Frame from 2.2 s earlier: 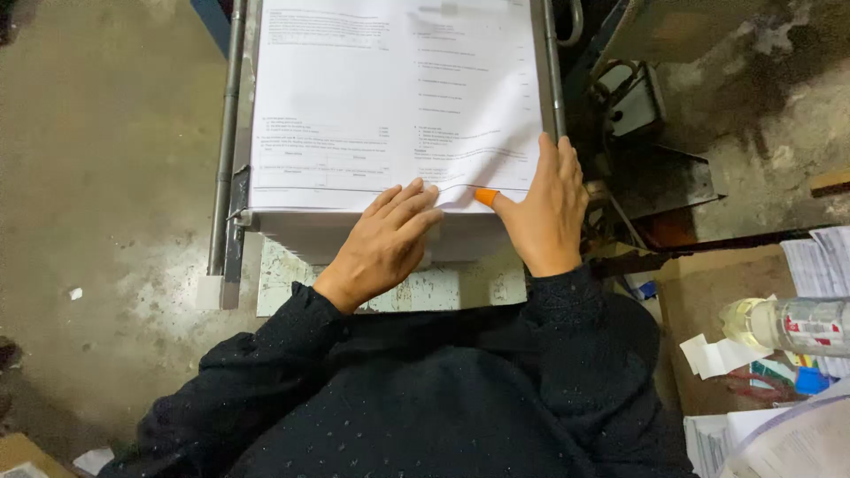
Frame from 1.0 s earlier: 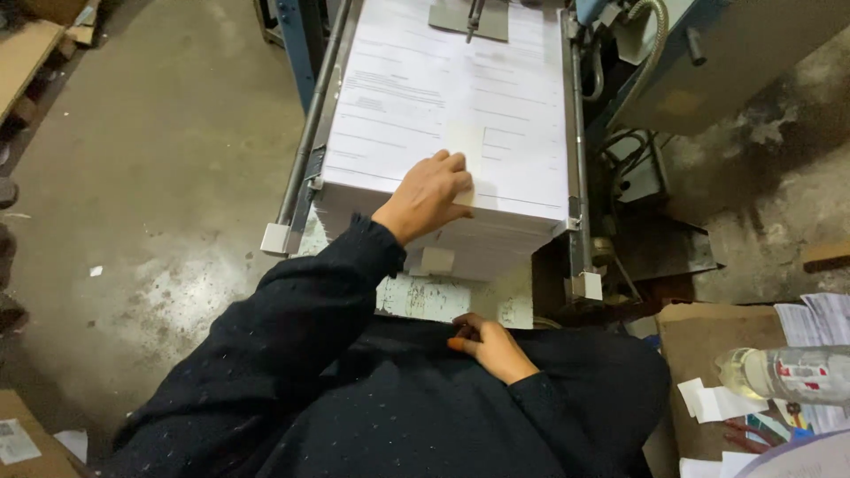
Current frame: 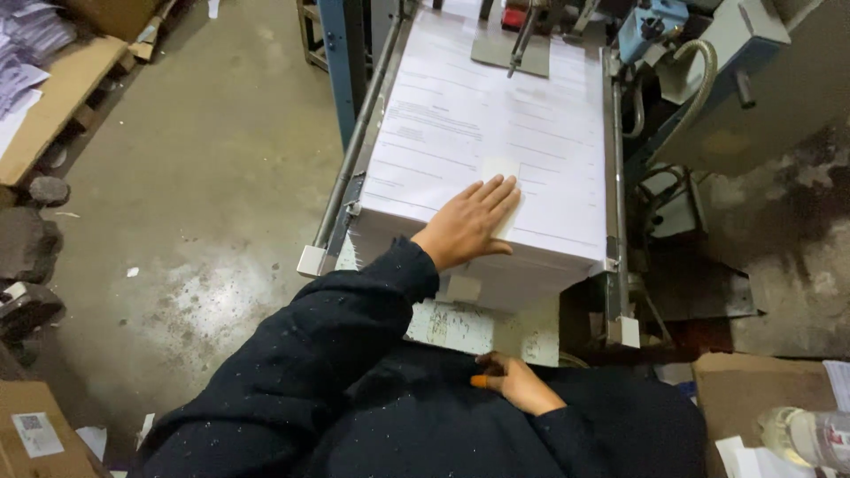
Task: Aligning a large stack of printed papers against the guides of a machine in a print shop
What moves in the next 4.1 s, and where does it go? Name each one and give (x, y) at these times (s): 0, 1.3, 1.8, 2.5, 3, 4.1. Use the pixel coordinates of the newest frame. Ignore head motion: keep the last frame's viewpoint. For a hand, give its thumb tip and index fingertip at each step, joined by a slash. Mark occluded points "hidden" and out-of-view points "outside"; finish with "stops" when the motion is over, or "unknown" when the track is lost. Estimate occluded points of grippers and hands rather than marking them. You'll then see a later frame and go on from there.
left hand: (514, 253)/(518, 190) (538, 237)/(508, 196) (534, 249)/(504, 209) (508, 256)/(516, 189) (510, 259)/(518, 186) (500, 261)/(522, 188)
right hand: (472, 380)/(474, 367) (476, 383)/(473, 365) (481, 374)/(484, 352) (464, 376)/(426, 328) (460, 378)/(457, 364) (589, 206)/(588, 159)

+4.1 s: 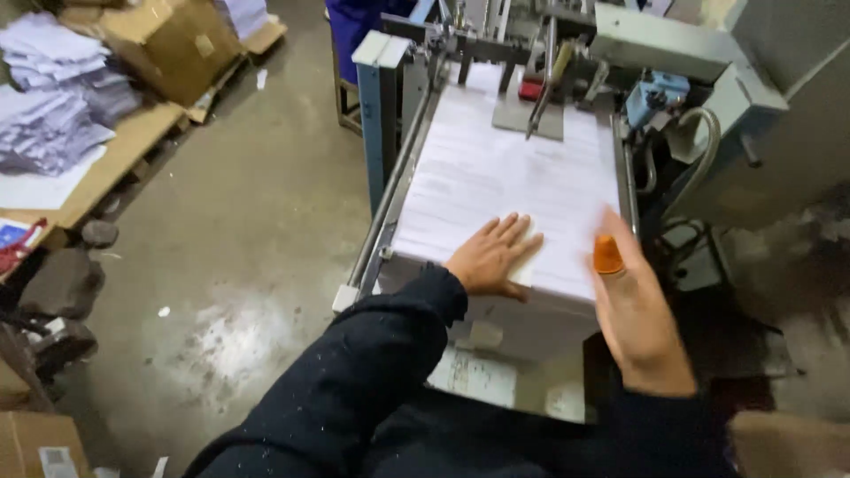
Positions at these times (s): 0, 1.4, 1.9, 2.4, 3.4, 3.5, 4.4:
right hand: (607, 248)/(603, 208) (475, 422)/(480, 402) stops

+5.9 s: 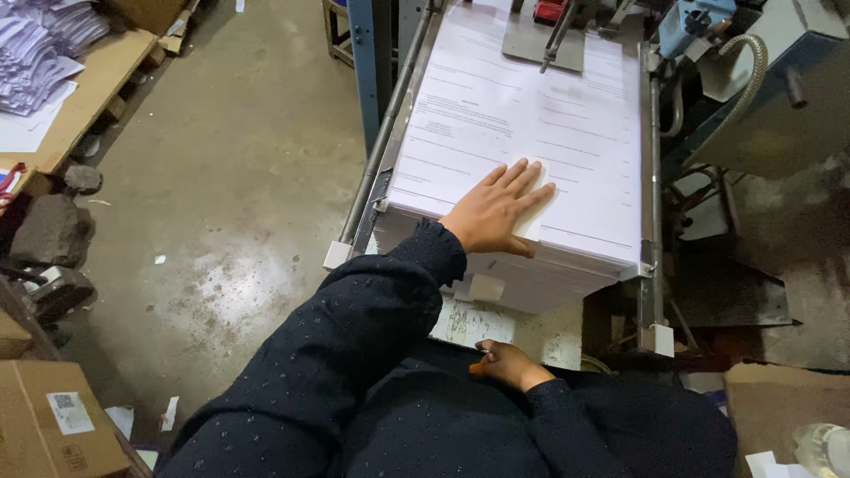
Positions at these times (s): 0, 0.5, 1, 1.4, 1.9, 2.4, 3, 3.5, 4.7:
small off-white paper slip: (533, 207) (533, 207) (533, 207) (533, 207) (533, 207) (574, 202) (552, 225) (577, 245) hidden
left hand: (534, 262)/(553, 185) (534, 262)/(554, 184) (532, 264)/(555, 185) (537, 261)/(553, 188) (537, 265)/(537, 203) (501, 218)/(540, 179) (495, 220)/(526, 199) (516, 217)/(544, 206) (531, 233)/(556, 212)
right hand: (475, 369)/(472, 347) (477, 369)/(473, 346) (481, 367)/(476, 346) (508, 330)/(500, 299) (602, 241)/(642, 209) (551, 243)/(556, 256) (525, 243)/(523, 243) (519, 261)/(536, 232) (753, 444)/(788, 437)

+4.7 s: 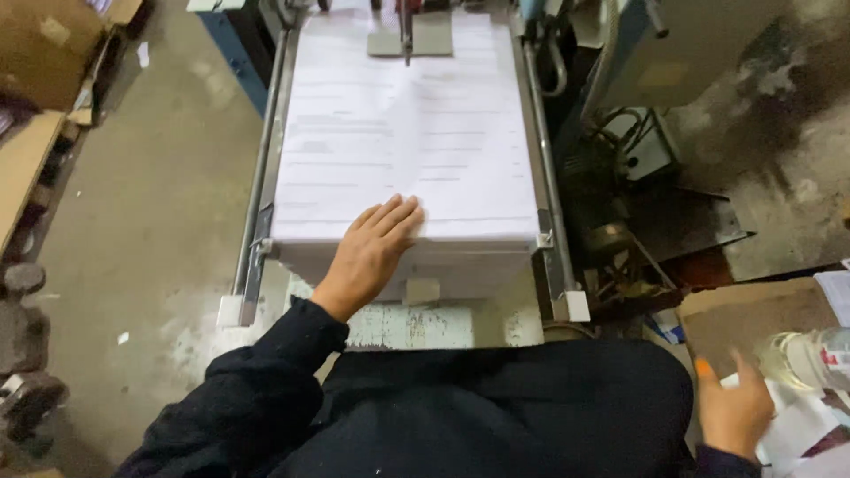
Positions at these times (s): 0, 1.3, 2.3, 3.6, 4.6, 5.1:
left hand: (408, 238)/(423, 210) (399, 246)/(410, 221) (403, 243)/(411, 217) (399, 247)/(407, 220) (353, 210)/(336, 216) (344, 196)/(333, 214)
right hand: (702, 364)/(731, 348) (468, 223)/(481, 189) (436, 258)/(431, 222) (434, 259)/(430, 225) (423, 250)/(433, 226) (443, 199)/(458, 217)

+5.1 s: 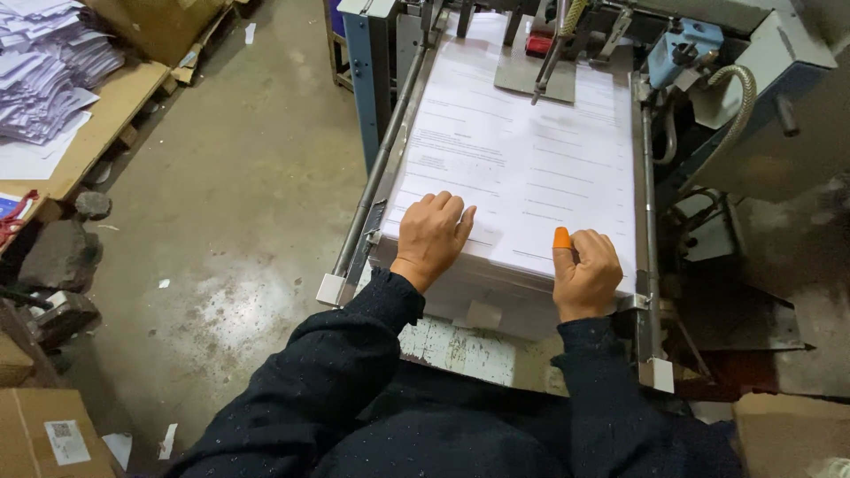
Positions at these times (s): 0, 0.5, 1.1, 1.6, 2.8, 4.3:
left hand: (473, 210)/(456, 223) (471, 211)/(455, 224) (473, 234)/(452, 226) (471, 230)/(455, 228) (468, 272)/(454, 238) (477, 264)/(463, 231)
right hand: (561, 240)/(568, 260) (564, 235)/(568, 254) (544, 255)/(558, 270) (540, 247)/(553, 265) (529, 280)/(548, 272) (500, 292)/(528, 279)

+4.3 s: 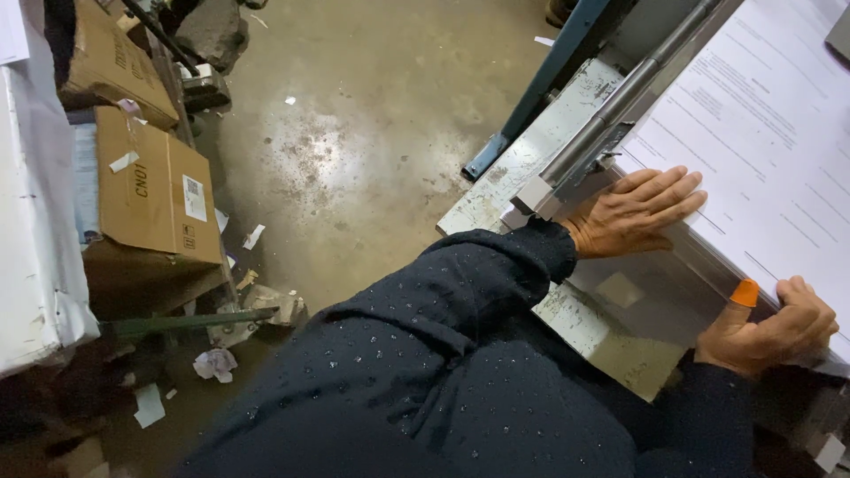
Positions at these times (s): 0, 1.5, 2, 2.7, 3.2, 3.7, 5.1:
left hand: (673, 238)/(702, 198) (674, 241)/(702, 196) (678, 236)/(703, 195) (677, 248)/(715, 198) (681, 243)/(720, 198) (691, 255)/(720, 201) outside
right hand: (747, 289)/(778, 290) (749, 287)/(775, 293) (750, 287)/(778, 290) (761, 293)/(792, 293) (758, 295)/(795, 292) (717, 261)/(778, 237) (690, 275)/(762, 243)

